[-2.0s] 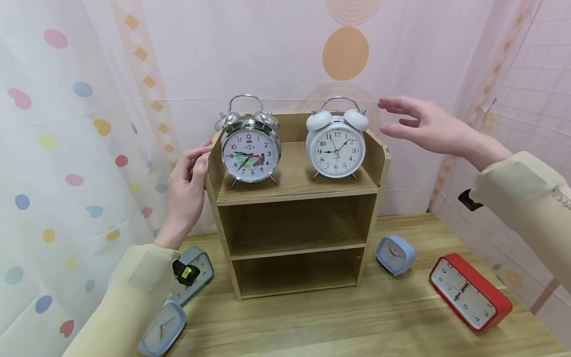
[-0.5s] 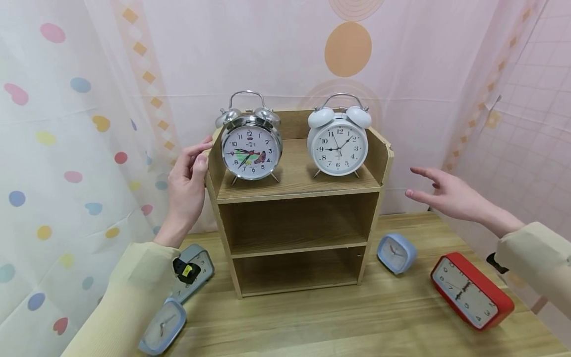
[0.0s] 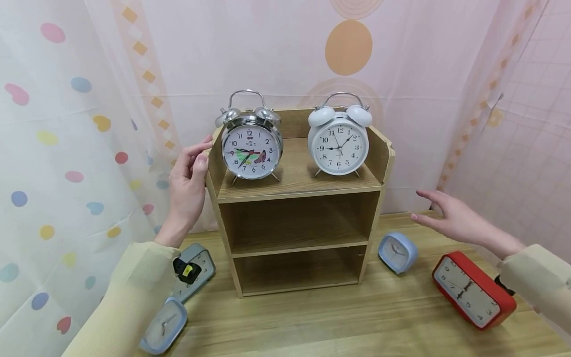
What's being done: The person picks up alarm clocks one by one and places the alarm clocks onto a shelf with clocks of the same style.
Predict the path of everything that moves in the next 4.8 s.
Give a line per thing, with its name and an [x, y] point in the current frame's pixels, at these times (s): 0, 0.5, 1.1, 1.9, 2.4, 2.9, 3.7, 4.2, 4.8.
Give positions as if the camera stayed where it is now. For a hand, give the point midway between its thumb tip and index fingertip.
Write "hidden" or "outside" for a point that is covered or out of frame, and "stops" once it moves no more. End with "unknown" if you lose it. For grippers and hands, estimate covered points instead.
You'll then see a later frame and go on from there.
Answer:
red rectangular alarm clock: [473, 291] [473, 291] [473, 291] [473, 291] [472, 290] [471, 290] [470, 290] [462, 284] [452, 276]
right hand: [399, 203] [408, 223] [417, 233] [437, 250] [443, 258] unknown

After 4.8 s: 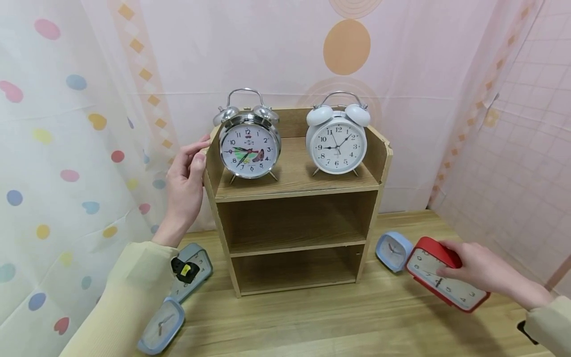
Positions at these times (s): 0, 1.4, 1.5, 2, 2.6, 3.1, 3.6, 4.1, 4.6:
red rectangular alarm clock: [449, 275] [418, 269] [413, 269] [389, 262] [354, 253] [342, 252] [329, 249] [310, 242] [293, 234]
right hand: [421, 257] [388, 257] [384, 255] [361, 253] [329, 242] [318, 242] [305, 237] [286, 234] [271, 228]

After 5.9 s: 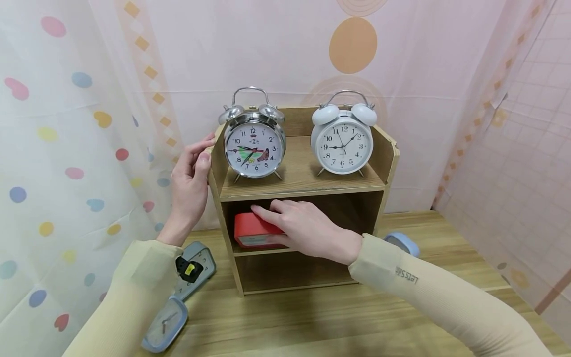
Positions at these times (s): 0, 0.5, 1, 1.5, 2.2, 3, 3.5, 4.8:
right hand: [249, 224] [247, 221] [245, 224] [249, 220] [251, 216] [252, 212] [252, 212] [245, 213]

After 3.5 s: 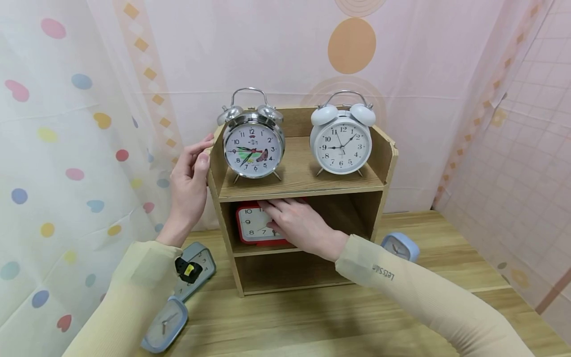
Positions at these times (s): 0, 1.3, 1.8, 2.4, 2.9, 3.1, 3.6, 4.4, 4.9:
right hand: [251, 212] [244, 213] [243, 213] [243, 213] [242, 221] [241, 229] [246, 239] [267, 221] [300, 198]

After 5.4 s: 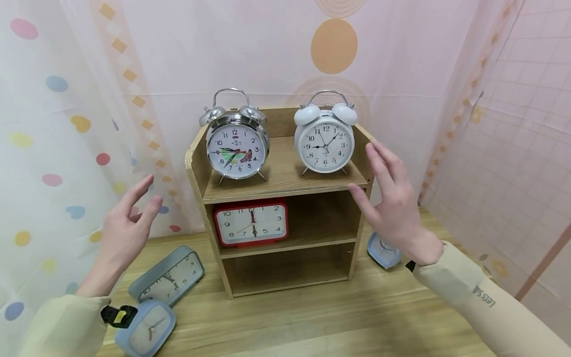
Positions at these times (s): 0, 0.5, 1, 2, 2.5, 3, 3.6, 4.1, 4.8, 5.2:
gray-green rectangular alarm clock: [167, 278] [167, 278] [167, 278] [171, 277] [172, 277] [172, 276] [173, 276] [173, 272] [153, 262] [143, 266]
left hand: [146, 186] [147, 207] [152, 223] [152, 266] [154, 268] [154, 269] [155, 268] [152, 262] [134, 256] [125, 258]
right hand: [344, 164] [359, 158] [351, 156] [350, 171] stops

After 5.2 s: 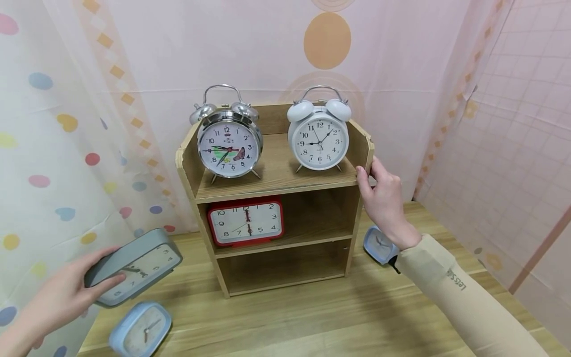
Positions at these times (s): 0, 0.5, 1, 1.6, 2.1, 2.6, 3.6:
gray-green rectangular alarm clock: [134, 268] [135, 276] [144, 284] [167, 292] [198, 287] [235, 276] [287, 255]
left hand: [118, 260] [118, 271] [129, 278] [151, 286] [182, 280] [217, 269] [270, 247]

